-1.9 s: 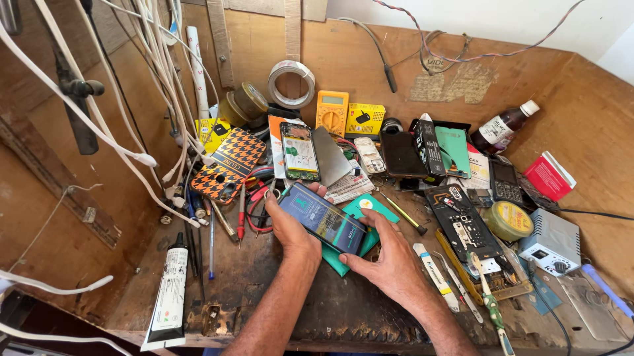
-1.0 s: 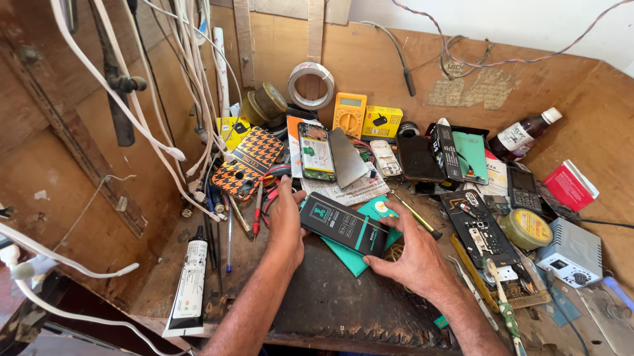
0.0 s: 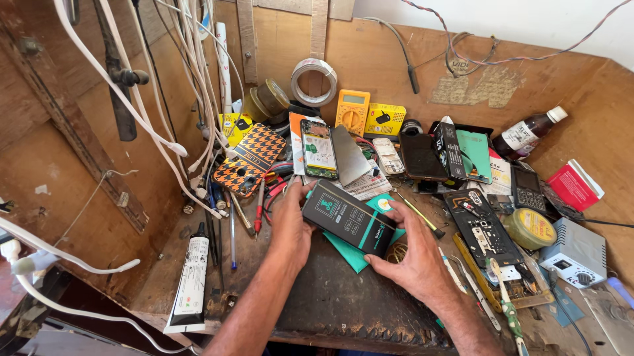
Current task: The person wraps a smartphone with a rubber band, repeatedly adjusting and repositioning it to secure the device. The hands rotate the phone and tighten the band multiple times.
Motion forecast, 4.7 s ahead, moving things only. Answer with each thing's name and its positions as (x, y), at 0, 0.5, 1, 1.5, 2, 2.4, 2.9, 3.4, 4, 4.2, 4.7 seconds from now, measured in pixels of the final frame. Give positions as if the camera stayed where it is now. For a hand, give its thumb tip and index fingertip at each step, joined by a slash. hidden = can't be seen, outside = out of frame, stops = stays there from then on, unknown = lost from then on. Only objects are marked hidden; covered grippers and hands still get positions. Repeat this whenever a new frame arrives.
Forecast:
smartphone with black and teal screen film: (349, 219) (350, 219) (343, 221) (342, 221) (350, 224) (353, 225) (350, 216) (350, 213) (354, 209) (359, 207) (364, 210)
left hand: (296, 179)/(317, 182) (303, 184)/(318, 181) (299, 180)/(319, 181) (300, 181)/(317, 183) (311, 183)/(318, 182) (316, 188)/(318, 182) (307, 184)/(309, 176) (306, 184)/(308, 177) (303, 183)/(321, 176) (302, 183)/(335, 179) (300, 182)/(343, 183)
right hand: (368, 259)/(394, 202) (366, 259)/(387, 203) (346, 257)/(363, 195) (347, 256)/(365, 196) (378, 262)/(401, 204) (369, 267)/(393, 204) (421, 225)/(408, 216) (405, 224)/(380, 219) (412, 214)/(390, 212) (418, 209)/(399, 208) (421, 210)/(403, 209)

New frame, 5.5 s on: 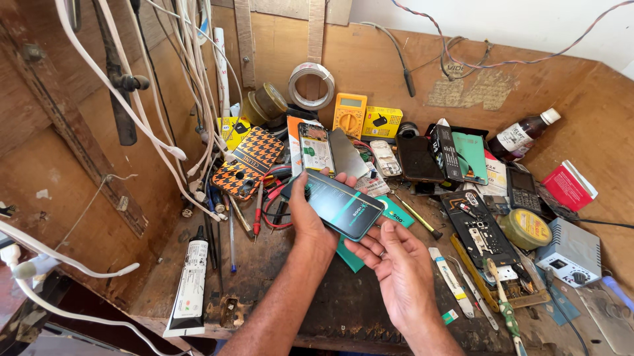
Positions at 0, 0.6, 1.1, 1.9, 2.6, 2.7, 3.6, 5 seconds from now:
smartphone with black and teal screen film: (335, 204) (339, 208) (340, 212) stops
tan rubber band: (343, 192) (348, 198) (351, 203) stops
left hand: (303, 174)/(327, 172) (302, 175)/(337, 173) (303, 178)/(338, 175) (303, 181)/(339, 181) (301, 183)/(338, 185) stops
right hand: (390, 223)/(368, 220) (389, 232)/(384, 218) (381, 240)/(384, 223) (383, 238)/(384, 223) (381, 229)/(380, 217) (381, 227)/(379, 215) (378, 224)/(377, 215) (400, 232)/(393, 221)

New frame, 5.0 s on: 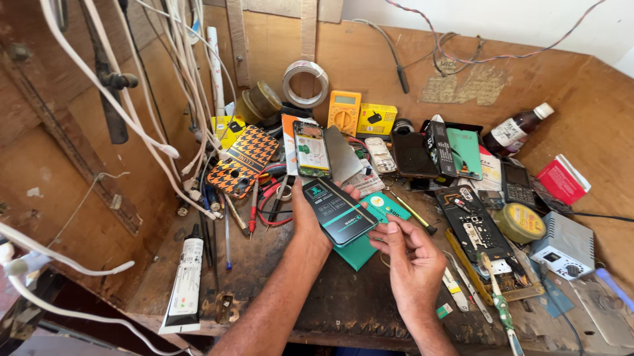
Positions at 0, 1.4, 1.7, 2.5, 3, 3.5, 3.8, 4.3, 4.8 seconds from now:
smartphone with black and teal screen film: (338, 211) (363, 212) (351, 220) (349, 213) (351, 208) (352, 206) (349, 213) stops
tan rubber band: (349, 202) (351, 203) (336, 217) (339, 216) (338, 211) (337, 207) (335, 214) stops
tan rubber band: hidden (392, 253) (392, 253) (392, 253) (392, 253) (392, 253) (397, 246) (400, 198) (380, 185)
left hand: (295, 182)/(337, 183) (305, 169)/(375, 196) (326, 168)/(384, 189) (316, 179)/(357, 191) (314, 171)/(361, 180) (327, 170)/(354, 166) (323, 169)/(353, 170) (325, 162)/(368, 176) (335, 160)/(379, 184)
right hand: (393, 227)/(386, 217) (401, 172)/(396, 184) (380, 167)/(372, 175) (361, 248)/(369, 232) (396, 238)/(400, 231) (407, 241)/(412, 238) (409, 239)/(410, 241) (413, 195)/(413, 194) (388, 189)/(390, 189)

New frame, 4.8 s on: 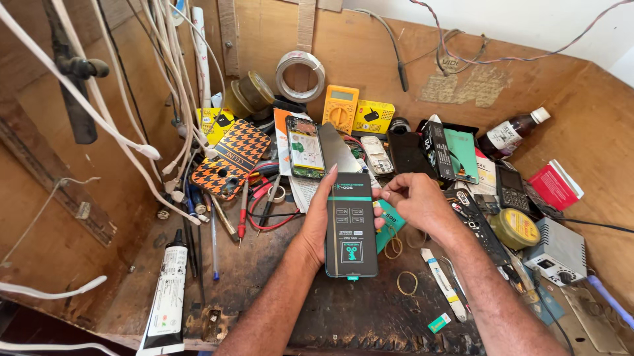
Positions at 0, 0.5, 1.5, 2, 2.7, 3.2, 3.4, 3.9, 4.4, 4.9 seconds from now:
smartphone with black and teal screen film: (351, 224) (345, 217) (352, 225) (348, 222) (333, 207) (334, 207) (334, 207) (336, 206) (354, 232) (356, 242)
tan rubber band: (335, 225) (328, 219) (338, 227) (334, 228) (320, 214) (322, 215) (322, 215) (324, 215) (336, 233) (340, 241)
tan rubber band: (379, 194) (369, 188) (374, 180) (355, 186) (348, 206) (348, 202) (348, 202) (350, 202) (369, 231) (371, 239)
left hand: (330, 166)/(378, 192) (317, 162)/(364, 179) (343, 169)/(379, 195) (344, 173)/(366, 194) (311, 158)/(340, 170) (304, 158)/(332, 169) (301, 158)/(331, 169) (304, 162)/(336, 170) (331, 168)/(381, 197) (335, 173)/(388, 206)
right hand: (385, 196)/(386, 195) (372, 194)/(369, 193) (377, 161)/(373, 167) (361, 185)/(362, 189) (425, 216)/(418, 202) (422, 226)/(412, 211) (422, 226)/(412, 212) (435, 228)/(406, 208) (385, 157)/(369, 170) (374, 159)/(372, 182)

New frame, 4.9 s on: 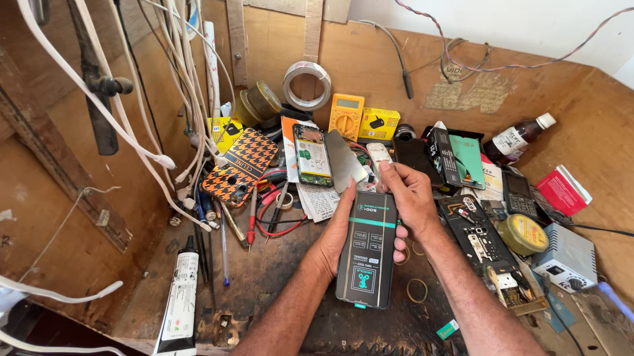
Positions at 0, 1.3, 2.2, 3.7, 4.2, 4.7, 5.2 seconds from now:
smartphone with black and teal screen film: (368, 249) (360, 236) (362, 243) (347, 232) (345, 242) (359, 232) (372, 240)
tan rubber band: (352, 247) (344, 236) (345, 240) (330, 236) (323, 246) (339, 233) (340, 253)
tan rubber band: (382, 245) (374, 234) (379, 246) (356, 245) (351, 252) (372, 245) (377, 262)
tan rubber band: hidden (430, 234) (398, 208) (388, 203) (397, 210) (397, 202) (407, 219)
left hand: (347, 181)/(399, 214) (328, 175)/(384, 192) (381, 190)/(404, 216) (395, 215)/(389, 220) (385, 247)/(374, 239) (398, 218)/(407, 217) (417, 251)/(417, 241)
right hand: (385, 167)/(383, 190) (434, 232)/(432, 240) (406, 209)/(407, 212) (408, 206)/(400, 213) (428, 201)/(408, 187) (466, 227)/(468, 267) (433, 218)/(439, 237)

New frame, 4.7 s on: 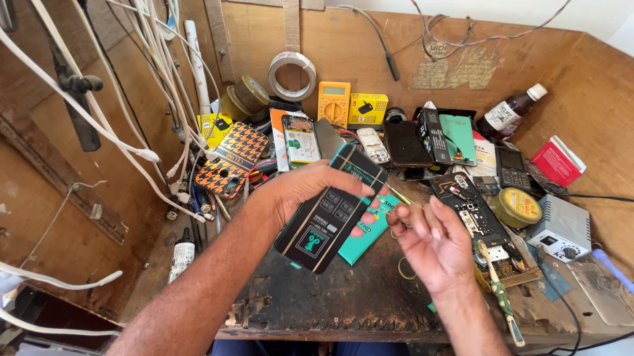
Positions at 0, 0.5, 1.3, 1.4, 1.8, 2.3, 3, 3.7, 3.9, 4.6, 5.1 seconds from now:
smartphone with black and teal screen film: (332, 209) (341, 214) (330, 222) (331, 222) (331, 217) (336, 219) (358, 238) (350, 230) (350, 227) (326, 231) (337, 252)
tan rubber band: (313, 211) (311, 228) (303, 233) (304, 235) (311, 222) (313, 226) hidden hidden hidden (304, 237) (318, 246)
tan rubber band: (346, 220) (347, 234) (322, 238) (331, 242) (342, 232) (347, 237) hidden hidden hidden (336, 246) (352, 262)
tan rubber band: (371, 178) (384, 194) (374, 201) (373, 197) (374, 188) (378, 192) (387, 221) (377, 224) (381, 223) (365, 198) (363, 201)
left hand: (366, 191)/(379, 191) (383, 220)/(386, 211) (364, 230)/(356, 221) (370, 227)/(368, 217) (367, 208)/(376, 207) (376, 212)/(383, 208) (361, 249)/(360, 240) (357, 240)/(351, 226) (357, 239)/(349, 223) (368, 227)/(367, 226) (369, 223)/(384, 226)
right hand: (436, 196)/(441, 234) (409, 191)/(415, 209) (383, 210)/(382, 221) (385, 222)/(383, 231) (416, 220)/(408, 223) (418, 219)/(417, 234) (394, 213)/(402, 228) (391, 218)/(387, 219) (393, 218)/(394, 211) (405, 222)/(416, 210) (394, 225)/(397, 204)

